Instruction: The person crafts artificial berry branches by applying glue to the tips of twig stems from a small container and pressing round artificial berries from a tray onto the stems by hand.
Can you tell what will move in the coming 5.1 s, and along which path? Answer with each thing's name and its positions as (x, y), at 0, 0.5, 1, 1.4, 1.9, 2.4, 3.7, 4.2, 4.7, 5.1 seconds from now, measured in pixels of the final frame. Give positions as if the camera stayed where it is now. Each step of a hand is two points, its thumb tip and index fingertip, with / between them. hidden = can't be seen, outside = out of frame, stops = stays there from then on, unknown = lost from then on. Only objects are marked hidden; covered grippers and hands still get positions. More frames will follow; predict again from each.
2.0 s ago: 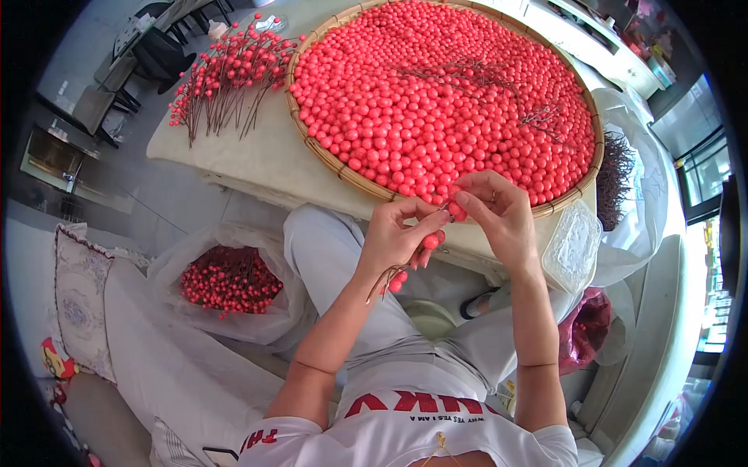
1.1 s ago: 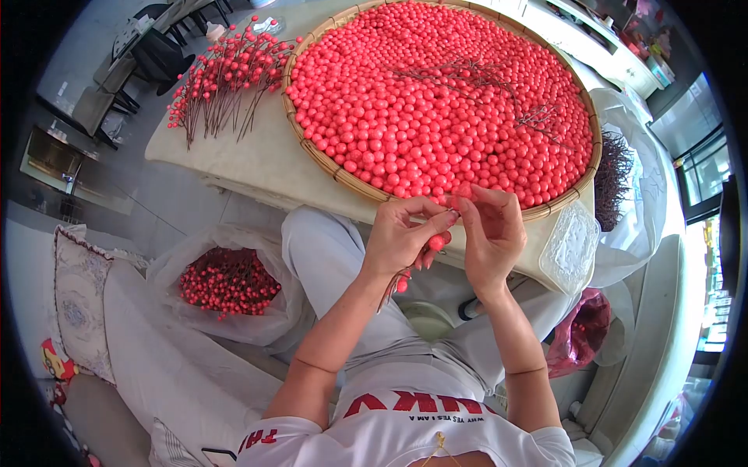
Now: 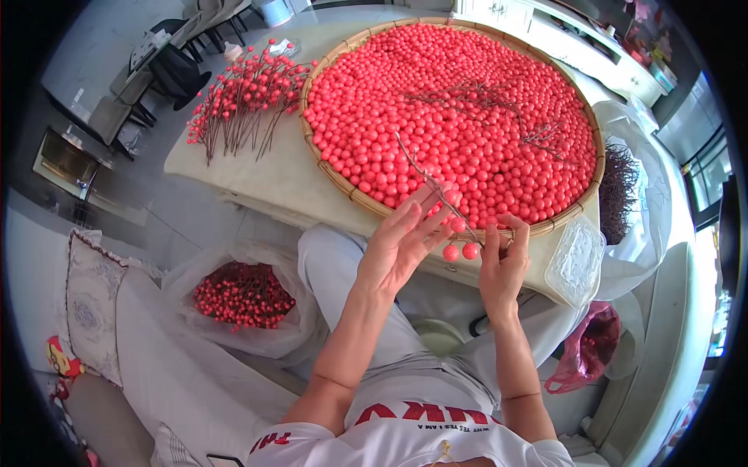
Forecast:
brown twig with red berries: (450, 208) (448, 206) (444, 237) (451, 245) (460, 233) (437, 240) (463, 264) (425, 269) (433, 277) (438, 275)
round red berry: hidden (485, 222) (503, 226) (491, 234) (486, 223) (459, 224) hidden hidden hidden hidden
round red berry: hidden hidden hidden hidden hidden hidden hidden (469, 192) (461, 228) (471, 228)
left hand: (426, 204)/(445, 191) (417, 234)/(404, 206) (453, 225)/(459, 214) (461, 241)/(475, 228) (458, 240)/(465, 227) (428, 228)/(425, 220) (453, 243)/(452, 240) (430, 229)/(434, 232) (442, 234)/(447, 241) (449, 235)/(454, 241)
right hand: (491, 230)/(499, 222) (482, 234)/(490, 222) (506, 230)/(518, 213) (492, 247)/(497, 226) (487, 237)/(492, 217) (492, 196)/(491, 183) (489, 218)/(485, 210) (469, 200)/(469, 195) (468, 230)/(465, 218) (474, 231)/(473, 220)

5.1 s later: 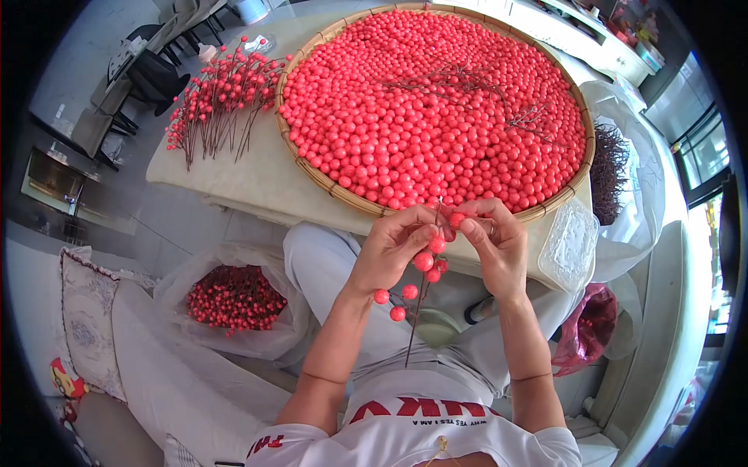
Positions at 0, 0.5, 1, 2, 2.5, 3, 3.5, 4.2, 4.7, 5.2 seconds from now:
brown twig with red berries: (425, 272) (426, 273) (414, 267) (414, 260) (416, 259) (363, 205) (292, 162) (194, 107) hidden hidden
round red berry: (457, 221) (450, 221) (435, 234) hidden hidden hidden hidden hidden hidden hidden
left hand: (434, 229)/(440, 235) (438, 229)/(441, 232) (410, 217)/(413, 208) (437, 224)/(443, 211) (438, 219)/(444, 206) (328, 175)/(327, 150) (320, 221)/(322, 215) (198, 126)/(202, 122) (347, 108)/(357, 86) (570, 222)/(587, 200)
right hand: (461, 224)/(459, 211) (455, 223)/(454, 211) (450, 177)/(447, 172) (464, 215)/(459, 194) (458, 212)/(455, 192) (401, 290)/(394, 285) (330, 240)/(327, 238) (358, 290)/(353, 285) (405, 296)/(403, 294) (463, 320)/(460, 312)

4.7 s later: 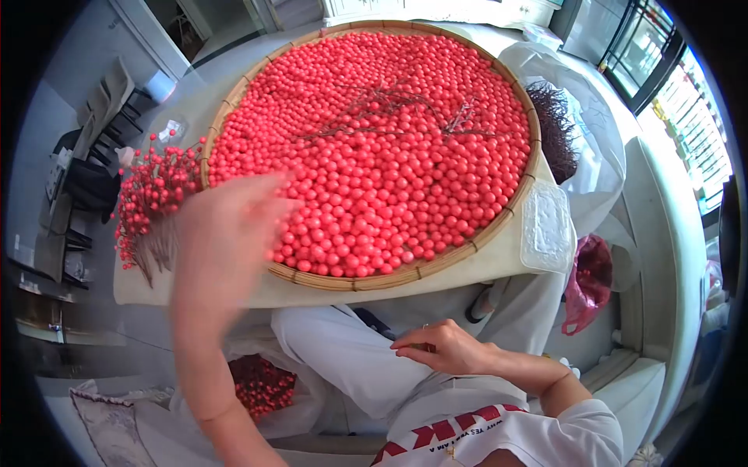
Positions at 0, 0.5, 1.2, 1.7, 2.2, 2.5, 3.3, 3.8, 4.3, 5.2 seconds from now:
forked brown twig stem: hidden hidden hidden hidden hidden hidden hidden hidden (362, 73) (561, 239)
left hand: (275, 217)/(275, 185) (548, 242)/(559, 209) (570, 294)/(581, 261) (551, 369)/(563, 338) (504, 396)/(513, 368) (536, 392)/(542, 362) (400, 163)/(392, 164) (370, 96)/(373, 91) (369, 51)/(372, 39) (555, 223)/(550, 208)
right hand: (407, 353)/(404, 351) (470, 350)/(464, 344) (466, 419)/(459, 416) (502, 386)/(496, 382) (485, 393)/(479, 389) (507, 381)/(501, 380) (500, 337)/(492, 333) (512, 332)/(505, 327) (511, 325)/(503, 321) (557, 302)/(550, 299)

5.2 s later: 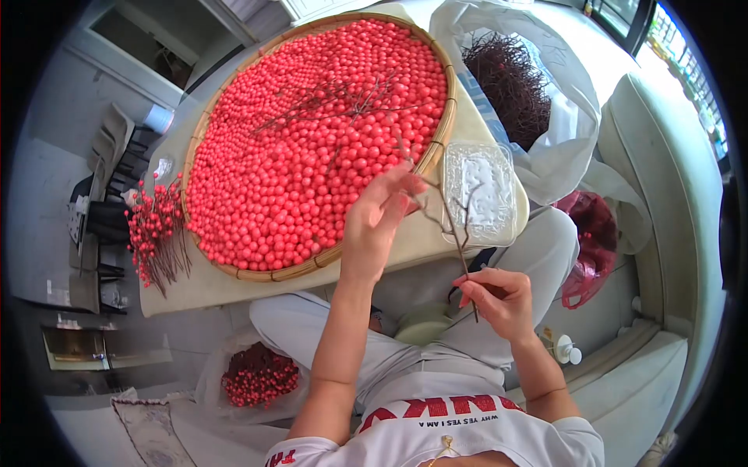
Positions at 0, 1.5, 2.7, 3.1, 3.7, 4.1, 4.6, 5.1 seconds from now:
forked brown twig stem: (446, 212) (490, 238) (502, 237) (501, 238) (486, 219) (487, 223) (500, 223) (508, 221)
left hand: (414, 197)/(413, 179) (474, 232)/(487, 216) (484, 231)/(500, 213) (481, 231)/(497, 214) (469, 213)/(489, 199) (462, 214)/(488, 206) (475, 220)/(491, 211) (470, 218)/(499, 208)

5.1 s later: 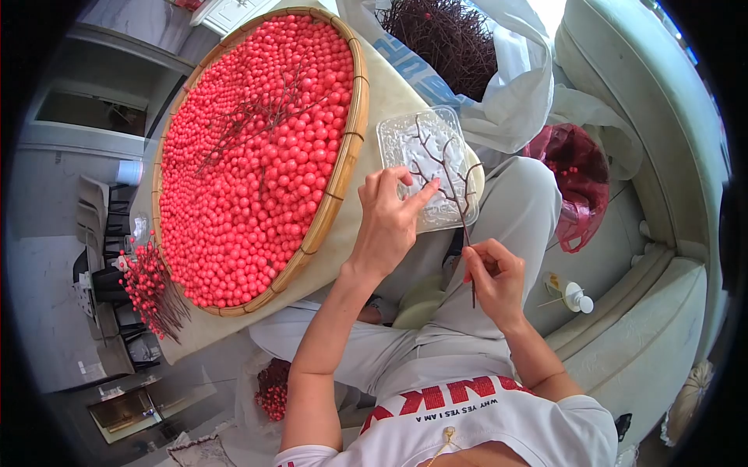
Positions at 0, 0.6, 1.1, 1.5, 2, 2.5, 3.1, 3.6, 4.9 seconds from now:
forked brown twig stem: (455, 196) (452, 198) (347, 228) (252, 276) (230, 296) (232, 304) (236, 311) (230, 322) (230, 310)
left hand: (411, 204)/(439, 184) (407, 209)/(436, 189) (330, 244)/(329, 220) (253, 301)/(252, 281) (232, 318)/(230, 306) (231, 319)/(231, 309) (228, 318)/(229, 305) (219, 327)/(219, 314) (229, 315)/(230, 307)
right hand: (467, 255)/(467, 263) (466, 259)/(467, 267) (402, 287)/(401, 284) (321, 318)/(316, 315) (289, 327)/(286, 324) (260, 266)/(252, 258) (259, 266)/(254, 260) (258, 272)/(255, 265) (219, 311)/(212, 301)

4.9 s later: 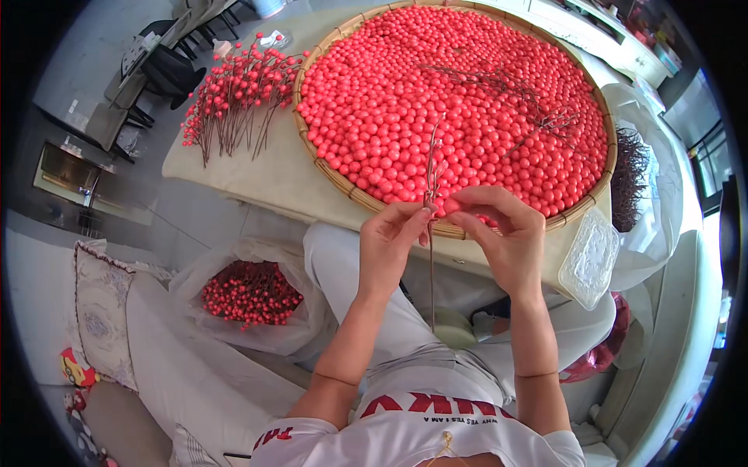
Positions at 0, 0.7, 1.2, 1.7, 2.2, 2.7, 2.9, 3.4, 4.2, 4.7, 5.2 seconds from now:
forked brown twig stem: (430, 212) (435, 218) (448, 219) (458, 219) (427, 221) (429, 227) (447, 229) (461, 229) (465, 220) (418, 205) (435, 211)
round red berry: (451, 207) (469, 217) (473, 231) (473, 232) (436, 224) (435, 231) (447, 241) (455, 246) (452, 232) (429, 219) (463, 216)
round red berry: hidden hidden hidden hidden hidden (476, 197) (468, 208) (469, 215) (464, 204) (427, 192) (450, 195)
left hand: (424, 215)/(430, 209) (436, 220)/(438, 211) (452, 226)/(453, 219) (461, 228)/(463, 224) (419, 219)/(422, 208) (423, 224)/(424, 211) (436, 230)/(438, 217) (449, 233)/(454, 228) (443, 219)/(444, 208) (423, 206)/(419, 191) (452, 218)/(456, 205)
right hand: (461, 211)/(465, 195) (470, 230)/(472, 210) (474, 245)/(472, 223) (476, 248)/(477, 227) (490, 209)/(486, 202) (480, 204)/(484, 198) (477, 208)/(477, 201) (479, 219)/(472, 205) (486, 214)/(481, 198) (472, 199)/(469, 190) (483, 223)/(487, 206)

